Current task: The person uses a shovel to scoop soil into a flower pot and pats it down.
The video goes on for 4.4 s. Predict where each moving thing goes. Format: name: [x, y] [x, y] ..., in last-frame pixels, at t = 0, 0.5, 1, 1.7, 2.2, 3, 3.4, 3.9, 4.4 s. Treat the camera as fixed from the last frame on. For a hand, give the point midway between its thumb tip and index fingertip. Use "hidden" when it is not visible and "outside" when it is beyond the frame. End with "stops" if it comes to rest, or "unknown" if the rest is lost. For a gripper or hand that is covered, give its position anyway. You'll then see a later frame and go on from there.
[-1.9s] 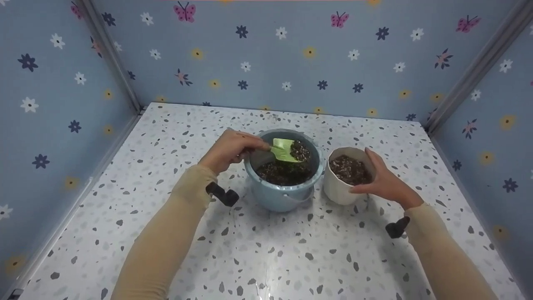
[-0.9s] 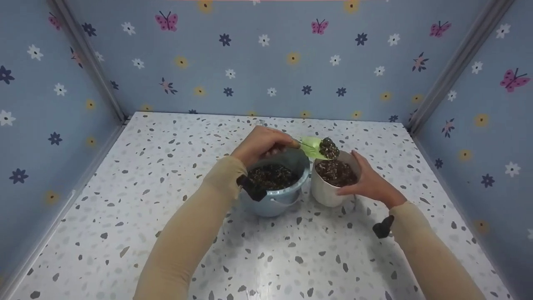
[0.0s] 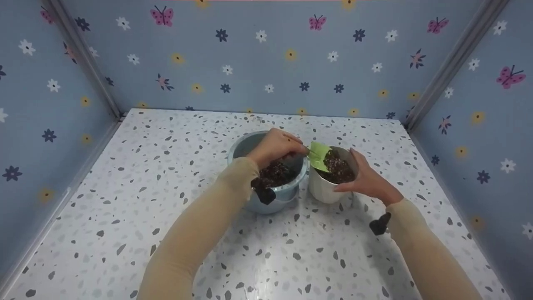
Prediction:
small green shovel with wooden handle: [317, 156] [321, 157] [319, 151] [275, 142] [268, 149] [258, 156] [261, 157] [260, 158] [257, 166]
left hand: [300, 146] [301, 146] [297, 139] [253, 131] [249, 139] [247, 142] [247, 144] [249, 147] [246, 149]

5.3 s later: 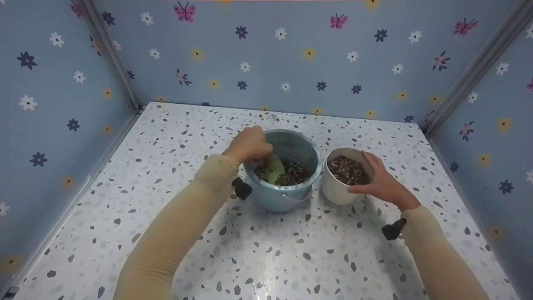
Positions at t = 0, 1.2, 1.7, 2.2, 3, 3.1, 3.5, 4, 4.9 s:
small green shovel with wooden handle: [272, 166] hidden [275, 173] [277, 172] [281, 170] [282, 169] [278, 162] [274, 154] [309, 140]

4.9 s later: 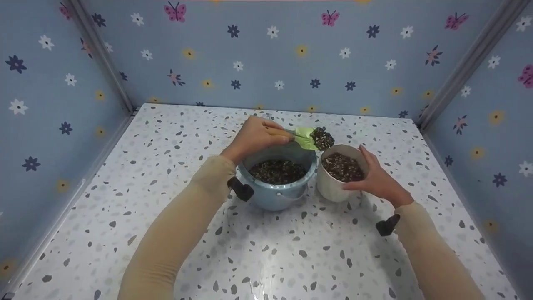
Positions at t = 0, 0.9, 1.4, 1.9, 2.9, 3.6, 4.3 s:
small green shovel with wooden handle: [302, 137] [332, 149] [327, 151] [323, 148] [282, 144] [283, 164] [268, 156]
left hand: [284, 133] [316, 144] [312, 146] [305, 142] [263, 135] [264, 151] [255, 147]

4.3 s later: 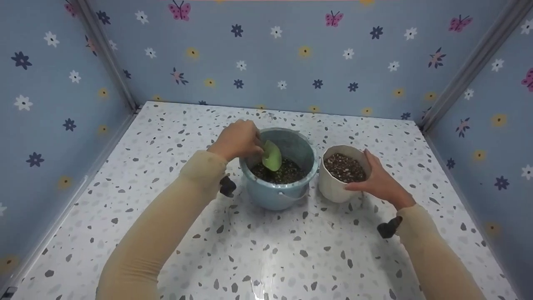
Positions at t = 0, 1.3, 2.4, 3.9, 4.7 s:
small green shovel with wooden handle: [270, 155] [269, 163] [280, 167] [284, 161] [280, 155]
left hand: [257, 147] [250, 152] [263, 160] [267, 156] [262, 149]

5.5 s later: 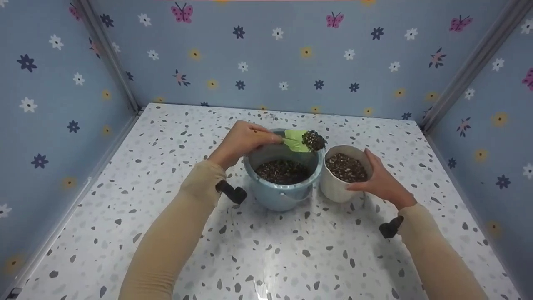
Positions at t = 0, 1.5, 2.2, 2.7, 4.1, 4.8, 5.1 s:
small green shovel with wooden handle: [293, 140] [340, 153] [342, 157] [339, 154] [285, 139] [271, 155] [271, 161]
left hand: [274, 135] [324, 145] [326, 149] [322, 145] [264, 132] [258, 144] [259, 150]

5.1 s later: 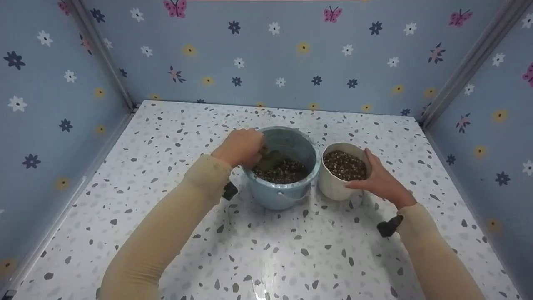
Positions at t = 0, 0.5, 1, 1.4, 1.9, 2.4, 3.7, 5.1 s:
small green shovel with wooden handle: [267, 159] [269, 166] [272, 168] [275, 171] [275, 172] [276, 172] [273, 155] [321, 141]
left hand: [255, 149] [256, 157] [259, 163] [259, 163] [258, 166] [259, 167] [254, 150] [304, 137]

